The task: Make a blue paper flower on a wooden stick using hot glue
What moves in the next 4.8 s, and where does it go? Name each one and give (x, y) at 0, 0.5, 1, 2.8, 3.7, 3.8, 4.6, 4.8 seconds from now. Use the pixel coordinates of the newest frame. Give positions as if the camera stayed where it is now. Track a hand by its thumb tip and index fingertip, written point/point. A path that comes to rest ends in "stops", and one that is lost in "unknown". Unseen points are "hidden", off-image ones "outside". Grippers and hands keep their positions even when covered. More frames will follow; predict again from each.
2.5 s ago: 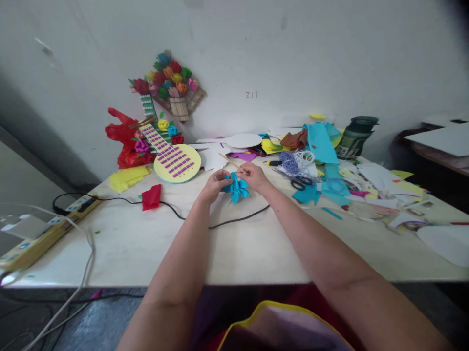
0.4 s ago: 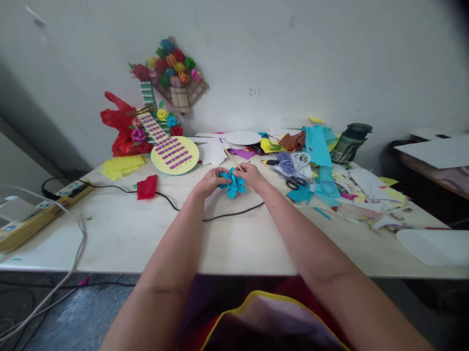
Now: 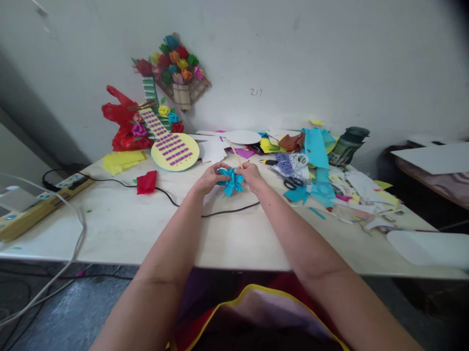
blue paper flower: (232, 180) (230, 181) (231, 182) (224, 182) stops
thin wooden stick: (237, 156) (238, 155) (236, 157) (231, 169) (225, 168) stops
left hand: (231, 179)/(229, 169) (229, 179)/(231, 170) (229, 180)/(230, 174) (226, 174)/(226, 173) stops
right hand: (235, 171)/(240, 172) (235, 171)/(239, 172) (234, 172)/(238, 173) (231, 173)/(226, 171) stops

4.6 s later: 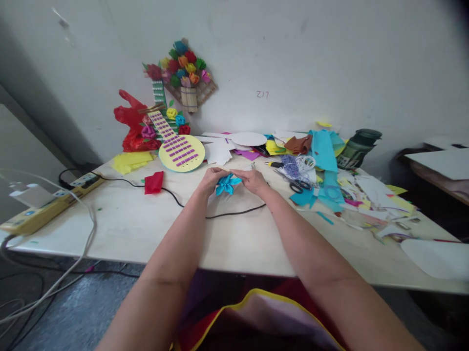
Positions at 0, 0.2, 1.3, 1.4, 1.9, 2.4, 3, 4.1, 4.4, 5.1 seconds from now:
right hand: (238, 177)/(228, 172) (235, 174)/(229, 173) (235, 175)/(230, 177) (235, 175)/(230, 176) (235, 175)/(232, 176) stops

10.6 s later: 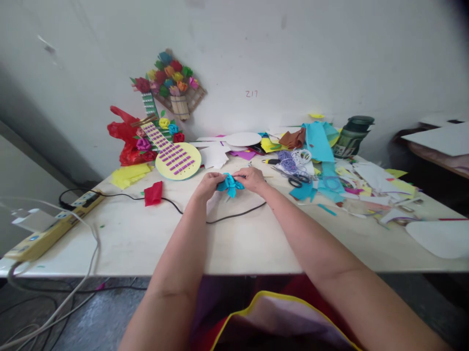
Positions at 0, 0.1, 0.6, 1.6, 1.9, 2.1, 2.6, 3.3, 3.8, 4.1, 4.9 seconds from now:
left hand: (230, 176)/(224, 182) (231, 176)/(225, 182) (233, 177)/(227, 181) (233, 175)/(226, 180) (233, 175)/(226, 180) (233, 175)/(226, 180) (231, 175)/(225, 179) (232, 174)/(226, 180) (231, 172)/(226, 178) (219, 164)/(222, 172) (223, 179)/(221, 180)

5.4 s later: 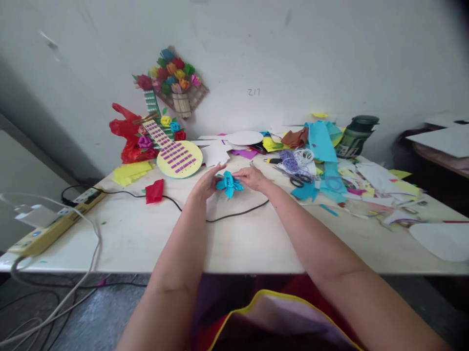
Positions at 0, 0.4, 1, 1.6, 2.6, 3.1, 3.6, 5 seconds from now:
blue paper flower: (229, 184) (228, 182) (229, 183) (231, 184) (229, 180) (224, 174) (219, 170) (223, 172)
thin wooden stick: (240, 176) (241, 175) (241, 177) (242, 176) (244, 170) (245, 166) hidden hidden
white hot glue gun: hidden hidden hidden hidden hidden (249, 172) (249, 172) (251, 163)
left hand: (223, 164)/(226, 168) (224, 168)/(227, 173) (226, 173)/(225, 176) (230, 175)/(225, 181) (228, 171)/(226, 174) (219, 163)/(217, 169) (211, 160)/(210, 167) (217, 160)/(217, 170)
right hand: (234, 178)/(228, 177) (236, 177)/(229, 176) (235, 176)/(230, 177) (237, 179)/(231, 177) (237, 177)/(231, 175) (258, 158)/(255, 156) (252, 177)/(257, 171) (242, 175)/(247, 177)

